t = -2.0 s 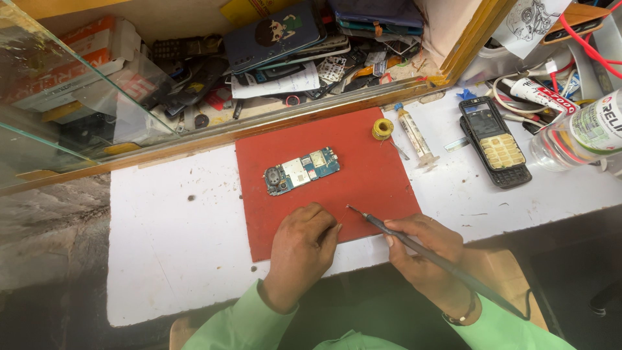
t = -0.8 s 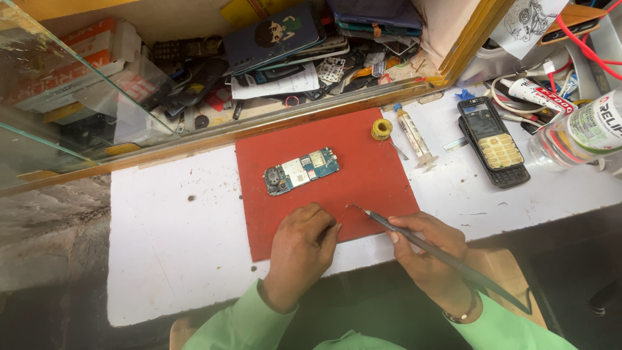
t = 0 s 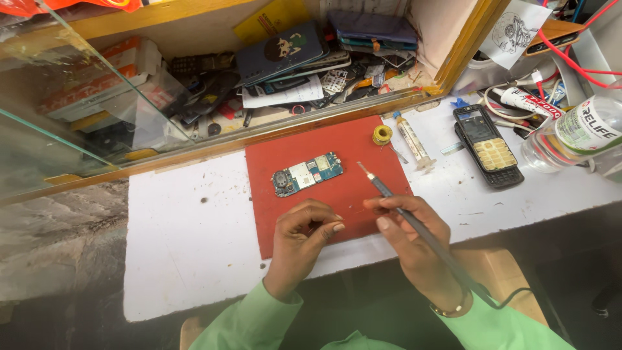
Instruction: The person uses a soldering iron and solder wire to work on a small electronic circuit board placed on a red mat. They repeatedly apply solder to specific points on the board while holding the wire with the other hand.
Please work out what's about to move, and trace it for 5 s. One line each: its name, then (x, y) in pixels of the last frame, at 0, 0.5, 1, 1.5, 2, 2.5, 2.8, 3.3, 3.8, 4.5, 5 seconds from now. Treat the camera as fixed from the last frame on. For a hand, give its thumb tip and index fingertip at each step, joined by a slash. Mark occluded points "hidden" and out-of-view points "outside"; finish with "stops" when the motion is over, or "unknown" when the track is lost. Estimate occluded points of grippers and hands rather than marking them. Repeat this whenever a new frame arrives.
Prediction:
soldering iron: (403, 212) (406, 213) (442, 209) (414, 213) (420, 212) (400, 206) (403, 208) (458, 179) (389, 167) (402, 189) (399, 183)
thin wire piece: (350, 216) (348, 220) (345, 218) (350, 220) (343, 215) (352, 218) (351, 222) hidden hidden hidden (338, 225)
left hand: (341, 226)/(336, 222) (338, 228)/(335, 225) (335, 224)/(334, 223) (339, 230)/(337, 227) (337, 225)/(332, 224) (340, 230)/(337, 226) (340, 232)/(336, 228) (335, 226)/(332, 225) (366, 233)/(361, 228) (350, 237)/(344, 234) (333, 233)/(328, 233)
right hand: (385, 222)/(384, 204) (381, 221)/(392, 211) (416, 210)/(426, 199) (392, 224)/(398, 204) (396, 219)/(404, 202) (374, 218)/(382, 198) (379, 222)/(387, 204) (480, 187)/(460, 170) (408, 168)/(390, 165) (415, 214)/(418, 207) (400, 160)/(400, 152)

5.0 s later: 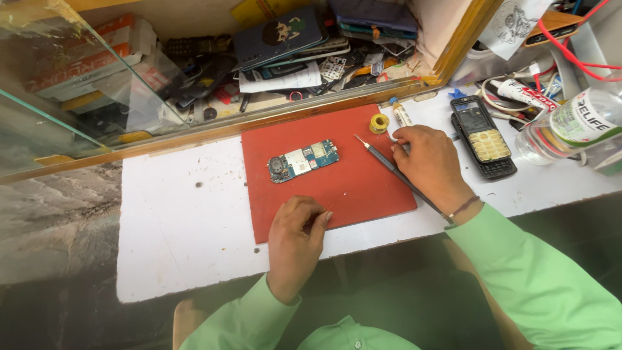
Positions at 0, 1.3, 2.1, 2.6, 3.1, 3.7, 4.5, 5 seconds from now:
small metal blade: hidden (398, 145) (401, 153) (473, 204) (498, 211) (439, 208) (365, 203) (347, 204)
left hand: (329, 214)/(323, 214) (324, 222)/(317, 226) (326, 222)/(319, 225) (326, 223)/(320, 225) (330, 228)/(324, 230) (328, 231)/(325, 232) (325, 237)/(330, 229) (325, 235)/(332, 224)
right hand: (395, 146)/(396, 137) (401, 149)/(396, 141) (409, 154)/(401, 151) (479, 227)/(464, 203) (509, 220)/(513, 210) (383, 321)/(381, 317) (372, 207)/(371, 198) (352, 210)/(350, 200)

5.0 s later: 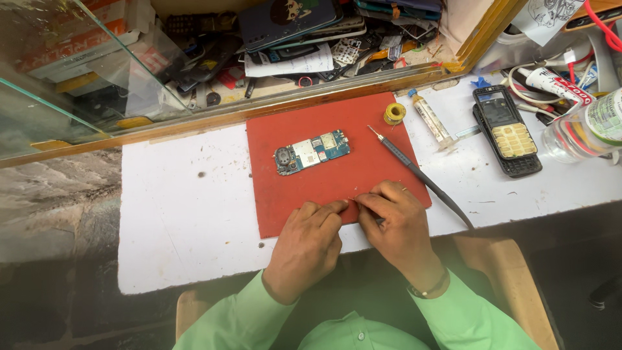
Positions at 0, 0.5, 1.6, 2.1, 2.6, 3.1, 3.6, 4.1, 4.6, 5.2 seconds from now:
thin wire piece: (350, 201) (348, 200) (350, 200) (350, 202) (333, 194) (340, 196) (345, 199) (345, 203) stops
small metal blade: (356, 201) (355, 195) (356, 195) (357, 196) (383, 188) (368, 201) (371, 201) (373, 200) (375, 200) (357, 202)
left hand: (331, 233)/(338, 222) (331, 234)/(336, 224) (331, 234)/(337, 222) (333, 231)/(337, 222) (316, 211)/(308, 215) (317, 217)/(307, 219) (344, 216)/(336, 195) (338, 210)/(332, 208) (342, 215)/(339, 216) (340, 217)/(339, 214)
right hand: (361, 207)/(359, 197) (361, 201)/(360, 193) (362, 201)/(359, 191) (363, 200)/(362, 191) (389, 194)/(389, 183) (350, 201)/(345, 197) (358, 199)/(354, 203) (358, 197)/(355, 198) (381, 205)/(382, 191) (362, 208)/(362, 200)

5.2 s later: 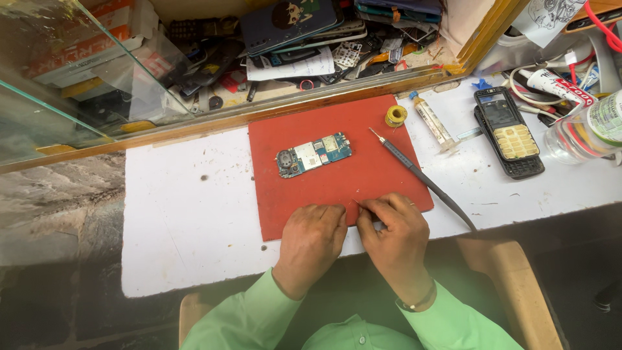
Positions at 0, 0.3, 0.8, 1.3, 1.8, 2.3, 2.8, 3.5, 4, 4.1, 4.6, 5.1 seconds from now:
small metal blade: (359, 203) (358, 202) (359, 203) (360, 202) (358, 204) (360, 204) (358, 204) (359, 204) (356, 207) (359, 204) (359, 207) (378, 204)
right hand: (364, 209)/(364, 201) (363, 210)/(363, 200) (365, 211)/(364, 203) (367, 210)/(366, 201) (365, 212)/(364, 204) (366, 210)/(366, 203) (365, 213)/(364, 205) (366, 212)/(365, 203) (363, 214)/(362, 205) (364, 211)/(365, 204) (363, 213)/(364, 205) (383, 210)/(382, 202)

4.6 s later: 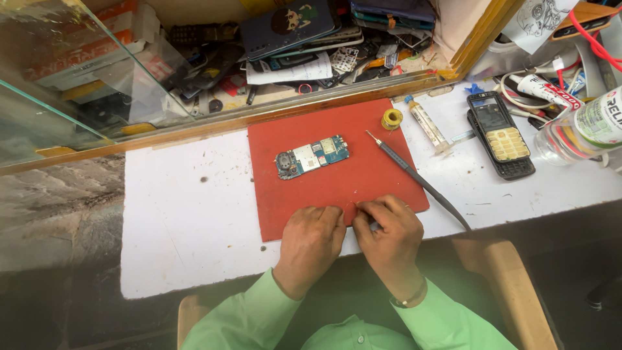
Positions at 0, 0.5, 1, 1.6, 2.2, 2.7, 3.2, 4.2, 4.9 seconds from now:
soldering iron: (401, 163) (401, 163) (401, 163) (401, 163) (410, 164) (416, 176) (439, 204) (458, 212) (470, 209)
thin wire piece: (348, 205) (350, 199) (355, 196) (351, 201) (398, 222) hidden hidden (371, 128) (382, 121)
small metal blade: (357, 205) (375, 200) (384, 203) (455, 165) (455, 177) stops
left hand: (342, 219)/(335, 224) (344, 211)/(338, 213) (350, 206)/(346, 209) (346, 210)/(342, 210) (391, 226)/(388, 222) (444, 204)/(445, 201) (463, 236)/(464, 237) (365, 135)/(362, 134) (371, 129)/(370, 130)
right hand: (361, 211)/(361, 203) (380, 208)/(379, 199) (394, 211)/(393, 201) (463, 171)/(470, 166) (429, 189)/(431, 181) (472, 236)/(485, 235) (471, 280)/(477, 227) (459, 218)/(442, 209) (470, 203)/(460, 197)

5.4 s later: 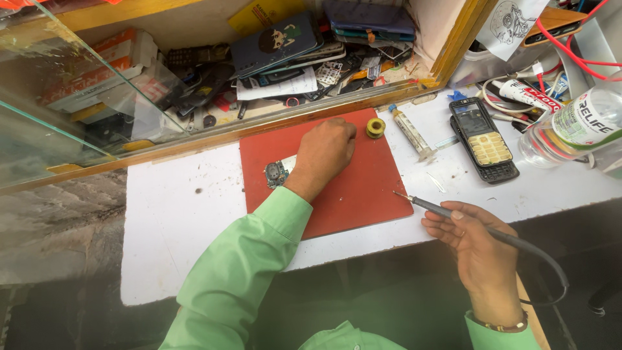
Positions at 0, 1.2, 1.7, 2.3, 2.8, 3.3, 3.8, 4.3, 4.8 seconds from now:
soldering iron: (457, 217) (428, 171) (427, 171) (407, 208) (383, 233) (381, 234) (381, 234) (386, 229) (378, 215)
thin wire piece: (360, 131) (321, 194) (321, 196) (321, 197) (323, 196) (323, 196) (323, 196) (323, 195) (346, 227)
left hand: (350, 139)/(349, 140) (313, 201)/(309, 202) (314, 203)/(311, 202) (315, 203)/(311, 203) (316, 205)/(315, 203) (315, 206)/(315, 204) (314, 205)/(314, 203) (316, 204)/(315, 203) (336, 230)/(335, 224)
right hand: (458, 214)/(446, 205) (410, 169)/(410, 155) (407, 168)/(409, 154) (401, 209)/(400, 193) (370, 229)/(365, 211) (367, 229)/(362, 211) (366, 228)/(363, 210) (372, 224)/(370, 207) (358, 234)/(358, 214)

